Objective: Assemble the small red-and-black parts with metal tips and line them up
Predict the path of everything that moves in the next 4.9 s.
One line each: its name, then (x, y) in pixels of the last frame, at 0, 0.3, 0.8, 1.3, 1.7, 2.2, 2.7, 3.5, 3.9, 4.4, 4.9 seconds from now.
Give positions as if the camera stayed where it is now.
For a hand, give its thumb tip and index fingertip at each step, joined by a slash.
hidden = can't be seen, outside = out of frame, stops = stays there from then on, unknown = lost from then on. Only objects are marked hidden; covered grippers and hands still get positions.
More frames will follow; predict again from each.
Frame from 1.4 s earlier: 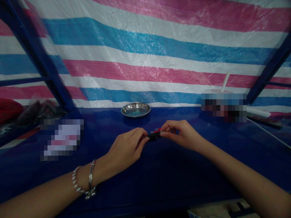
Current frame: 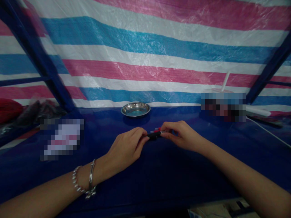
black pen grip section (first): (154, 134) (154, 134) (154, 135) (153, 137) (154, 136) (155, 135) (164, 122) (164, 126) stops
right hand: (163, 136)/(161, 136) (162, 136)/(162, 136) (162, 135)/(160, 135) (162, 137)/(161, 137) (161, 136)/(161, 136) (163, 135)/(161, 134) (171, 122)/(169, 121) (169, 123)/(167, 121) (173, 118)/(171, 116) (172, 118)/(175, 121) (172, 119)/(175, 121)

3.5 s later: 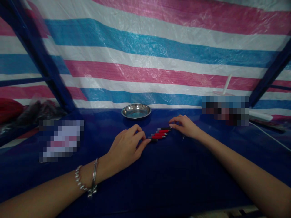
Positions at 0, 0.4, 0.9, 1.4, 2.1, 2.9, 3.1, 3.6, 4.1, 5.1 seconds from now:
left hand: (148, 140)/(144, 140) (149, 139)/(149, 135) (151, 139)/(147, 139) (150, 139)/(149, 139) (148, 138)/(144, 139) stops
right hand: (171, 125)/(169, 124) (174, 121)/(172, 119) (173, 121)/(176, 124) (173, 121)/(177, 123) (173, 123)/(176, 125) (175, 130)/(177, 127) (176, 134)/(180, 130) (178, 140)/(182, 137) (184, 138)/(181, 139) (181, 138)/(179, 138)

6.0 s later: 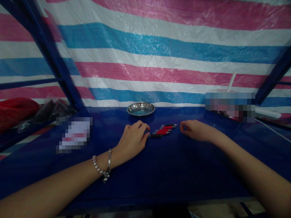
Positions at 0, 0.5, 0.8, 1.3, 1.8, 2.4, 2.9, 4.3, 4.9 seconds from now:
black pen grip section (second): (156, 136) (156, 137) (159, 133) stops
small metal pen tip: hidden (179, 126) (172, 127) (167, 129) stops
right hand: (185, 132)/(182, 133) (182, 127)/(179, 127) (172, 129)/(172, 127) (168, 132)/(168, 129) (166, 131)/(167, 129) (165, 133)/(165, 130) (165, 130)/(165, 131) stops

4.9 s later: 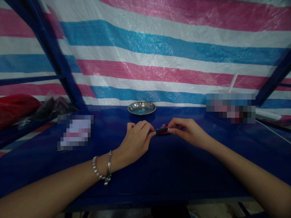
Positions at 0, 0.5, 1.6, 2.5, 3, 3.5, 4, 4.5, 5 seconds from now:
black pen grip section (second): (161, 130) (163, 129) (175, 117) (172, 123) stops
small metal pen tip: (168, 128) (169, 127) (182, 116) (177, 123) (177, 123) hidden hidden hidden hidden
left hand: (153, 132)/(153, 133) (155, 132)/(154, 130) (156, 138)/(157, 137) (158, 139)/(153, 143) (154, 138)/(157, 136) (156, 137)/(157, 135) (157, 137)/(156, 138) (156, 135)/(156, 135) (156, 135)/(154, 137)
right hand: (168, 131)/(168, 132) (169, 130)/(169, 131) (181, 117)/(181, 117) (179, 123)/(176, 122) (181, 120)/(175, 121) (176, 122)/(171, 121) stops

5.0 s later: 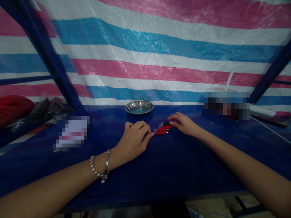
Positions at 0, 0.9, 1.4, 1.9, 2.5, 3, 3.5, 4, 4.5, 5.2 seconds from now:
red pen grip section (first): (160, 133) (162, 140) (160, 136) (159, 135) (159, 132) (159, 130) (158, 130) (159, 130) (159, 130) (157, 132)
small metal pen tip: (166, 133) (168, 140) (166, 136) (165, 134) (165, 130) (165, 128) (165, 129) (165, 129) (166, 128) (172, 125)
left hand: (152, 134)/(150, 136) (155, 135)/(150, 140) (157, 139)/(154, 136) (156, 138)/(152, 137) (153, 134)/(151, 134) (152, 132)/(151, 133) stops
right hand: (171, 123)/(167, 121) (168, 142)/(168, 140) (166, 137)/(164, 136) (165, 136)/(164, 135) (165, 132)/(166, 137) (165, 128)/(166, 135) (164, 129)/(166, 135) (164, 128)/(163, 128) (164, 131)/(165, 129) (174, 125)/(170, 126)

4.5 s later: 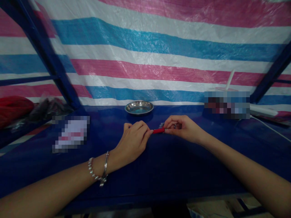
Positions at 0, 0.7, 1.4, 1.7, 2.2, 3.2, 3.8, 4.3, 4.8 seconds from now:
red pen grip section (first): (159, 131) (157, 133) (157, 138) (157, 138) (157, 138) stops
small metal pen tip: (166, 129) (172, 126) hidden hidden hidden hidden hidden hidden hidden
left hand: (152, 131)/(150, 136) (151, 132)/(150, 135) (154, 138)/(151, 136) (153, 135)/(151, 134) (151, 136)/(152, 134) (154, 140)/(153, 137) (153, 139)/(153, 137) (153, 137)/(153, 134) (153, 135)/(152, 134)
right hand: (164, 132)/(165, 130) (174, 126)/(170, 126) (185, 129)/(182, 129) (177, 126)/(177, 124) (169, 131)/(167, 130) (168, 132)/(168, 130) (168, 133)/(168, 131) (169, 133)/(167, 133) (166, 132)/(164, 132)

